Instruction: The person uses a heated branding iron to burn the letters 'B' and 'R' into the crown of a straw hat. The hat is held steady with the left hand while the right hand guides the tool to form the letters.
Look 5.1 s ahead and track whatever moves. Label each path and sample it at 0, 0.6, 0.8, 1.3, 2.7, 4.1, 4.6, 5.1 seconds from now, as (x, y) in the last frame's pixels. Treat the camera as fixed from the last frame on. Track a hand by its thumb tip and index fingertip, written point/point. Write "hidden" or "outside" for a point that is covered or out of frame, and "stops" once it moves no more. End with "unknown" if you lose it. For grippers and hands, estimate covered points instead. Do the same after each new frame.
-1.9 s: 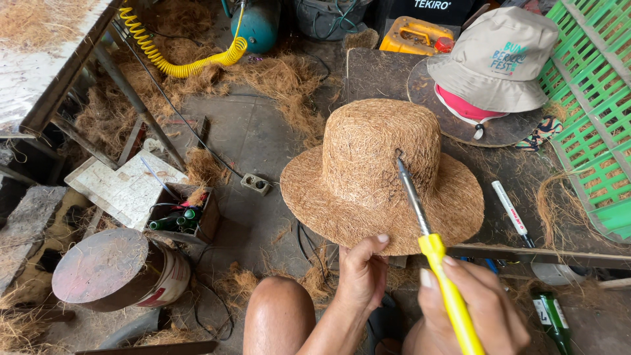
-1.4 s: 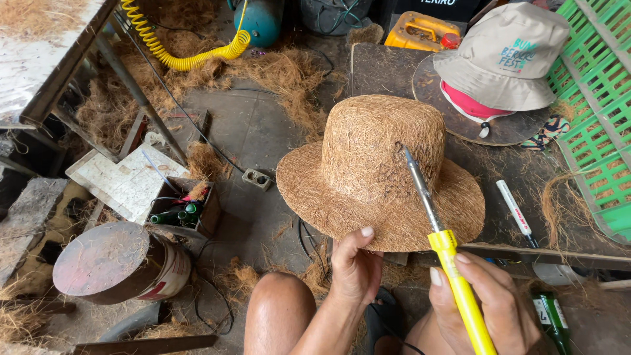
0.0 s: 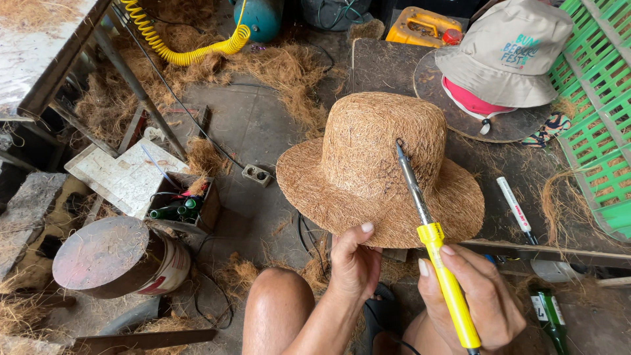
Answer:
left hand: (371, 229)/(374, 222) (371, 228)/(370, 204) (371, 227)/(372, 208) (370, 227)/(365, 200) (370, 227)/(364, 198) (372, 228)/(366, 200) (374, 229)/(372, 214) (374, 229)/(371, 209)

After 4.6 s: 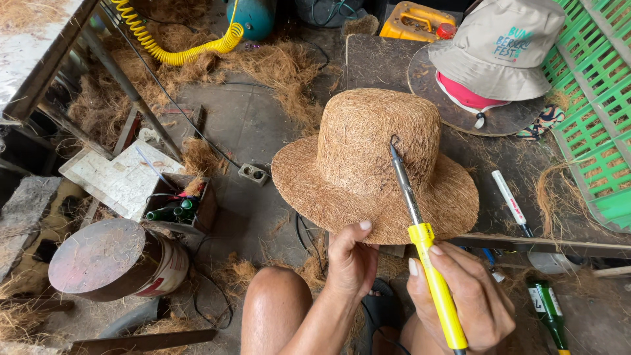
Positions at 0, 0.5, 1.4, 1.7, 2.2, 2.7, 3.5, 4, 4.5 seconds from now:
left hand: (369, 226)/(368, 211) (370, 226)/(366, 205) (369, 227)/(360, 196) (370, 226)/(362, 197) (371, 226)/(373, 212) (371, 226)/(368, 203) (371, 226)/(371, 213) (372, 226)/(373, 222) (372, 227)/(371, 217)

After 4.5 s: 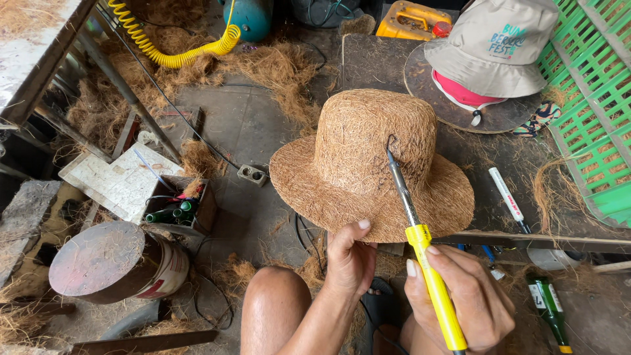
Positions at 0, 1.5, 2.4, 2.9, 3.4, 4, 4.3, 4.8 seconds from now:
brown woven straw hat: (373, 166) (373, 166) (374, 166) (370, 165) (364, 168) (362, 172) stops
yellow-handled soldering iron: (422, 247) (427, 249) (429, 250) (560, 212) (629, 163) (574, 201) (562, 203) (526, 215)
left hand: (368, 225)/(367, 215) (371, 226)/(372, 222) (371, 226)/(370, 227) (358, 226)/(363, 211) (318, 213)/(336, 183) (307, 215)/(333, 199) (306, 215)/(329, 187) (304, 217)/(326, 185)
right hand: (416, 265)/(428, 254) (421, 267)/(435, 256) (423, 269)/(438, 257) (578, 251)/(591, 214) outside outside/(616, 195) (607, 222)/(598, 191) (561, 243)/(567, 209)

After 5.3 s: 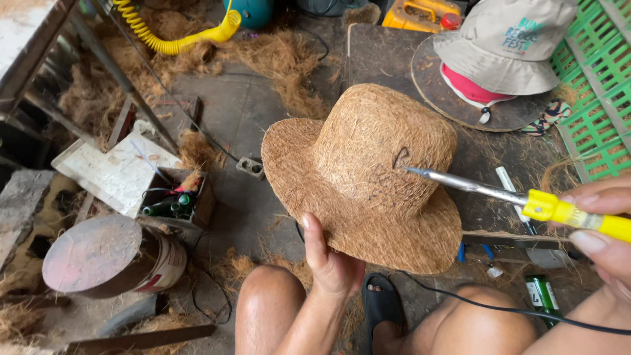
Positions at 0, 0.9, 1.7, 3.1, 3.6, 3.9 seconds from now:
yellow-handled soldering iron: (547, 208) (534, 202) (530, 197) (530, 191) stops
right hand: (582, 235)/(587, 204) (569, 226)/(569, 196) (561, 215)/(563, 190) (560, 206)/(562, 184) (564, 206)/(567, 182) (565, 208)/(569, 183)

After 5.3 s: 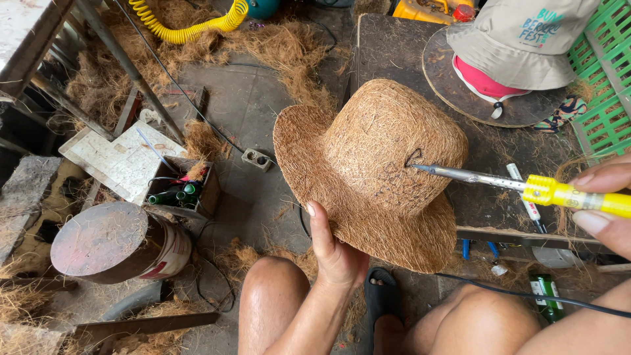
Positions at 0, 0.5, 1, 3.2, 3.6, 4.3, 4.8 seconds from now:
brown woven straw hat: (375, 174) (376, 173) (375, 173) (377, 166) (381, 162) stops
yellow-handled soldering iron: (547, 191) (555, 201) (547, 200) (579, 198) (529, 219) (514, 225) (516, 226)
left hand: (309, 207)/(336, 168) (309, 208)/(334, 170) (309, 207)/(334, 168) (313, 203)/(335, 168) (335, 210)/(352, 190) (350, 213)/(356, 183) (350, 211)/(359, 185)
right hand: (578, 211)/(582, 187) (589, 225)/(592, 195) (576, 224)/(582, 194) (603, 245)/(590, 210) (546, 253)/(569, 230) (526, 246)/(553, 234) (530, 247)/(556, 236)

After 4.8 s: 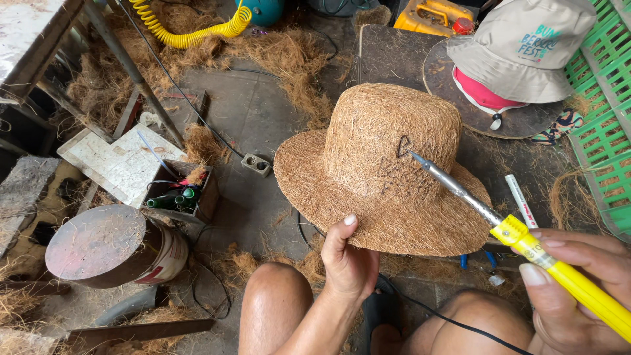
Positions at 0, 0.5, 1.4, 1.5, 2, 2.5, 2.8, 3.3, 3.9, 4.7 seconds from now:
yellow-handled soldering iron: (518, 238) (517, 238) (507, 232) (508, 232) (503, 230) (497, 232) (495, 232) (494, 233) (494, 235) (485, 244)
right hand: (531, 259)/(557, 248) (532, 262)/(557, 250) (519, 250)/(542, 242) (522, 252)/(544, 242) (516, 250)/(537, 239) (508, 253)/(529, 239) (505, 255)/(525, 238) (504, 257)/(523, 241) (503, 260)/(524, 243) (486, 268)/(514, 257)

